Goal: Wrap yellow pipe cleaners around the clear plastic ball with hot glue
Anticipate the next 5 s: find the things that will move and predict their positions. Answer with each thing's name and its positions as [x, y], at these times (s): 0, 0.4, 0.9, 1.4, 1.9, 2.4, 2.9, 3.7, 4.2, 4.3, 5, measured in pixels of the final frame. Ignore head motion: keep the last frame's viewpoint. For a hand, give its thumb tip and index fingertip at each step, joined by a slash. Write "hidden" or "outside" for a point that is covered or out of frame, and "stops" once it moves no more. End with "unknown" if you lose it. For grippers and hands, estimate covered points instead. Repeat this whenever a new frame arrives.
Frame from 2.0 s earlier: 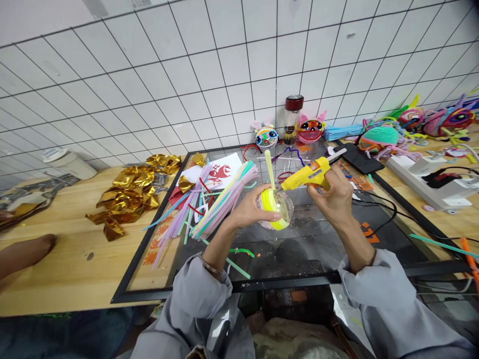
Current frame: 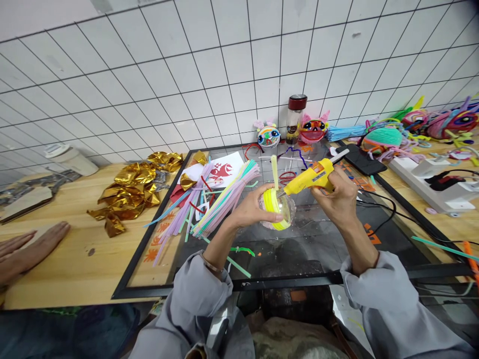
clear plastic ball with yellow wrapping: [277, 208] [278, 209] [278, 210] [278, 209] [278, 208] [267, 200] [267, 198] [268, 200] [268, 201] stops
yellow hot glue gun: [314, 177] [315, 175] [316, 175] [315, 176] [315, 176] [315, 180] [308, 200] [300, 200] stops
pale yellow pipe cleaner: [275, 174] [276, 174] [277, 174] [278, 175] [276, 174] [256, 161] [259, 162] [285, 172] [306, 183] [308, 185] [310, 191]
left hand: [285, 220]/[281, 190] [285, 221]/[281, 190] [285, 222]/[283, 190] [285, 222]/[282, 190] [284, 221]/[281, 189] [275, 209]/[268, 181] [273, 206]/[266, 179] [277, 211]/[274, 183] stops
right hand: [315, 186]/[323, 190] [318, 185]/[327, 190] [318, 184]/[328, 190] [317, 186]/[326, 192] [318, 186]/[326, 191] [313, 190]/[320, 188] [312, 206]/[313, 197] [271, 181]/[267, 174] [280, 185]/[276, 187] [280, 186]/[275, 189] [280, 194]/[277, 197]

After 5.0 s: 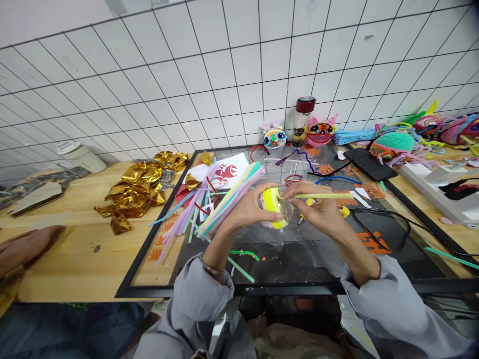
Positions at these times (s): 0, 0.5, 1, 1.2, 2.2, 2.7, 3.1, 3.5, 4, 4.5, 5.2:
pale yellow pipe cleaner: [318, 196] [316, 197] [316, 199] [315, 199] [315, 198] [315, 199] [315, 198] [314, 200] [314, 201] [311, 205] [300, 189]
right hand: [287, 198]/[285, 201] [284, 201]/[282, 205] [284, 203]/[282, 206] [284, 203]/[281, 205] [284, 202]/[283, 205] [284, 202]/[284, 205] [285, 201]/[284, 205] [285, 201]/[284, 205] [285, 199]/[283, 204] [283, 200]/[281, 202] [282, 198]/[281, 191]

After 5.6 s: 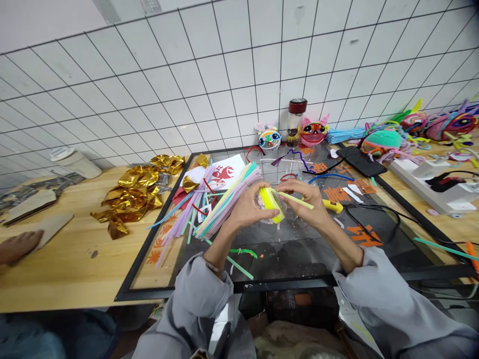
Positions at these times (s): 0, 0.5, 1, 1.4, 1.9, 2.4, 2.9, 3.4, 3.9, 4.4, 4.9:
clear plastic ball with yellow wrapping: [272, 204] [272, 205] [273, 205] [278, 208] [279, 210] [279, 210] [269, 197] [267, 197] [265, 197] [266, 199] [268, 204]
yellow hot glue gun: [333, 206] [333, 206] [333, 206] [333, 206] [333, 206] [333, 206] [333, 206] [307, 203] [307, 203] [305, 162] [302, 170]
pale yellow pipe cleaner: [294, 199] [290, 201] [280, 177] [266, 184] [272, 187] [270, 188] [265, 167] [264, 162] [262, 162] [268, 163] [274, 169]
left hand: [278, 213]/[271, 188] [278, 213]/[271, 189] [278, 213]/[271, 188] [278, 223]/[272, 191] [278, 228]/[274, 193] [279, 227]/[274, 192] [275, 204]/[263, 181] [272, 201]/[261, 181] [271, 201]/[260, 181] [272, 203]/[262, 182] [273, 209]/[266, 186]
right hand: [280, 196]/[275, 194] [282, 194]/[273, 195] [285, 191]/[276, 189] [291, 182]/[284, 183] [291, 185]/[281, 191] [286, 189]/[282, 190] [307, 178]/[314, 186] [309, 203]/[315, 198] [315, 210]/[315, 202] [303, 175]/[318, 173] [304, 179]/[313, 180]

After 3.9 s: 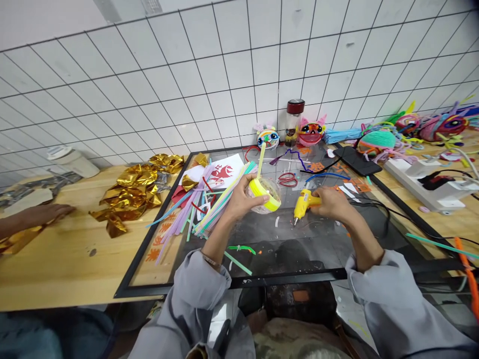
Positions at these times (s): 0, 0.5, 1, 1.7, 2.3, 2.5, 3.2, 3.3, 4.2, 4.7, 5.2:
clear plastic ball with yellow wrapping: [264, 195] [265, 197] [267, 202] [269, 205] stops
yellow hot glue gun: [305, 201] [302, 161] [300, 169] [299, 171] stops
pale yellow pipe cleaner: [261, 161] [267, 162] [273, 168] [279, 173] stops
left hand: [270, 199]/[259, 180] [271, 201]/[262, 180] [272, 207]/[265, 185] [273, 211]/[267, 188] [274, 213]/[269, 189] stops
right hand: [313, 209]/[313, 200] [301, 174]/[315, 172] [302, 178]/[310, 179] [303, 180]/[310, 182] [303, 180]/[308, 183] [304, 181]/[309, 183] [304, 182]/[311, 183] stops

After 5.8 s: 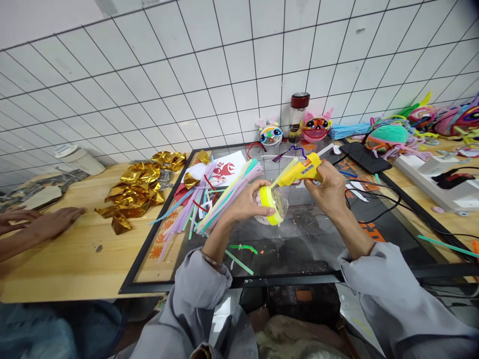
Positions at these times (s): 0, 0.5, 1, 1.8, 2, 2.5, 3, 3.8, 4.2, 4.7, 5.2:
yellow hot glue gun: [302, 170] [303, 170] [303, 172] [303, 170] [303, 171] [303, 172] [303, 170] [303, 173] [302, 173] [303, 173] [311, 189]
right hand: [309, 179]/[316, 183] [310, 179]/[318, 183] [307, 180]/[317, 185] [310, 179]/[317, 183] [310, 179]/[316, 184] [307, 180]/[317, 185] [309, 179]/[316, 184] [306, 182]/[316, 186] [306, 182]/[316, 186] [307, 182]/[317, 186] [314, 197]/[323, 195]

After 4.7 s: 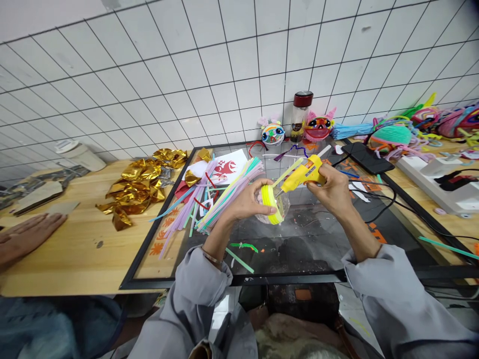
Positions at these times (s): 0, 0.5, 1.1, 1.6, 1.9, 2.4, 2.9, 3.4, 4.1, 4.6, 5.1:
yellow hot glue gun: [305, 173] [313, 188] [311, 196] [303, 199] stops
pale yellow pipe cleaner: [287, 173] [285, 171] [286, 171] [288, 171] [293, 173] [297, 186] [295, 189] [294, 192] stops
right hand: [309, 182]/[319, 185] [316, 197]/[324, 195] [314, 200]/[318, 193] [287, 177]/[288, 160] [285, 176]/[284, 180] [285, 192]/[285, 194] [284, 197]/[283, 200] [282, 199]/[280, 202] stops

